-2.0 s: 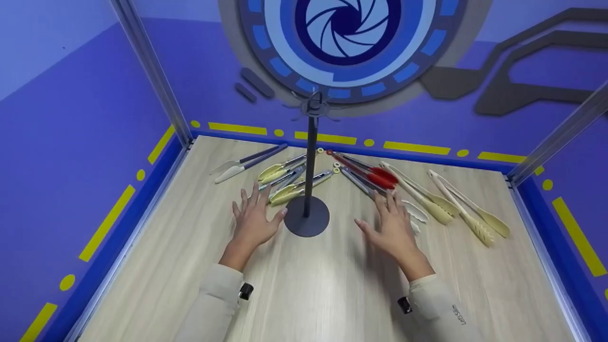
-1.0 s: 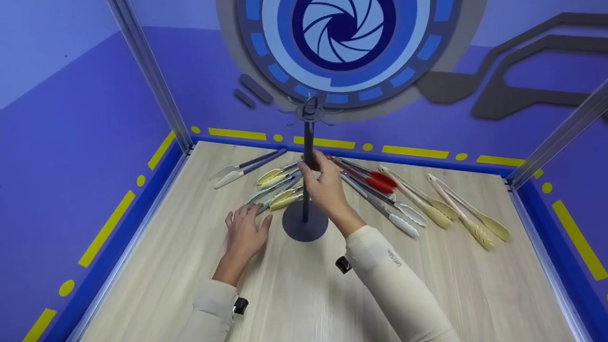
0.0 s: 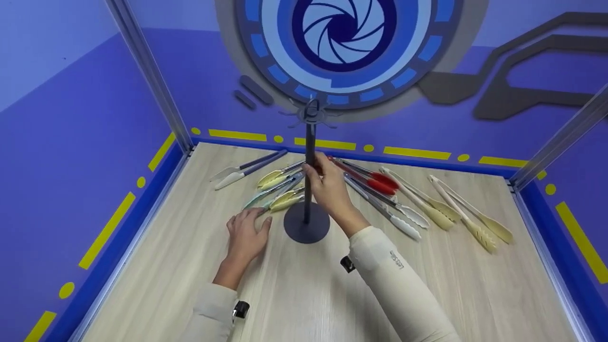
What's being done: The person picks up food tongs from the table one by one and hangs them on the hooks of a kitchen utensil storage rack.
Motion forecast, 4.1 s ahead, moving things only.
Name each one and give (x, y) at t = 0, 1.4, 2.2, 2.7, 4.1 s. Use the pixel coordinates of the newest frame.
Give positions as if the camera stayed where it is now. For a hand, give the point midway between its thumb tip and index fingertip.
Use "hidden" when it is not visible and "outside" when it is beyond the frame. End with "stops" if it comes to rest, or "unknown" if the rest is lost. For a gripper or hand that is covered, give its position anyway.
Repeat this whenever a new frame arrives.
black utensil rack: (309, 177) (364, 180) stops
right hand: (308, 167) (364, 173) (415, 130) (383, 108) (375, 112)

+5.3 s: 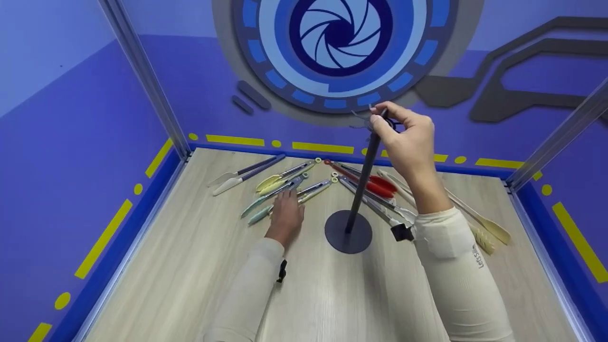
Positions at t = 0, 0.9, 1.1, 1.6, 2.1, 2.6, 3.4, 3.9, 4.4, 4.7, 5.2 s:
yellow-tipped steel tongs: (305, 193) (305, 193) (305, 194) (305, 193) (309, 190) (308, 187) (318, 166) (320, 160) (322, 156) (325, 154) (332, 156)
left hand: (303, 201) (301, 202) (300, 203) (300, 203) (298, 204) (296, 206) (307, 189) (309, 184) (313, 180) (315, 178) (320, 178)

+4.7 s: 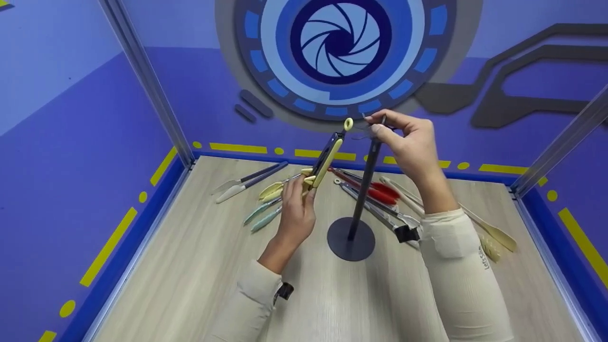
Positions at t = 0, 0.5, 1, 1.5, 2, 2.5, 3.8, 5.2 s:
yellow-tipped steel tongs: (325, 161) (332, 163) (339, 166) (346, 168) (351, 169) (351, 169) (358, 165) (358, 165)
left hand: (316, 185) (322, 185) (334, 194) (347, 196) (353, 192) (354, 194) (312, 213) (296, 223)

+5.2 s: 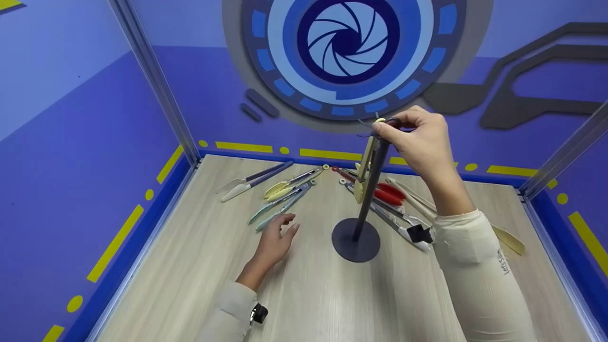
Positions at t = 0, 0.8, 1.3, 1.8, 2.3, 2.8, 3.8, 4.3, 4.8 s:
teal-tipped steel tongs: (282, 204) (282, 204) (283, 204) (285, 202) (285, 201) (286, 202) (287, 191) (292, 187) (309, 175)
left hand: (301, 223) (289, 214) (282, 211) (283, 209) (282, 209) (282, 209) (279, 207) (287, 204) (303, 196)

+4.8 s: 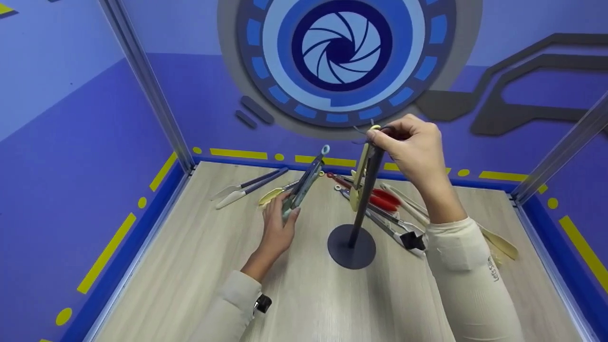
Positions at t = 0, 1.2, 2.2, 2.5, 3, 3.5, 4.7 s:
teal-tipped steel tongs: (305, 181) (321, 168) (329, 168) (331, 169) (335, 174) (341, 176) (355, 178)
left hand: (299, 203) (315, 190) (323, 189) (324, 191) (333, 194) (339, 195) (353, 199)

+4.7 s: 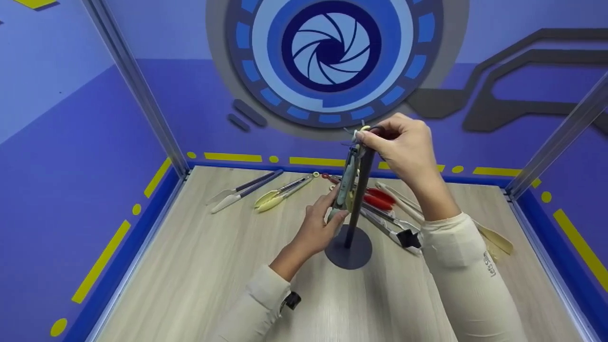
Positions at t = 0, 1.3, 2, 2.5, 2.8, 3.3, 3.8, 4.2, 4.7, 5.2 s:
left hand: (347, 199) (331, 211) (317, 220) (313, 220) (311, 220) (305, 217) (286, 204) (285, 198) stops

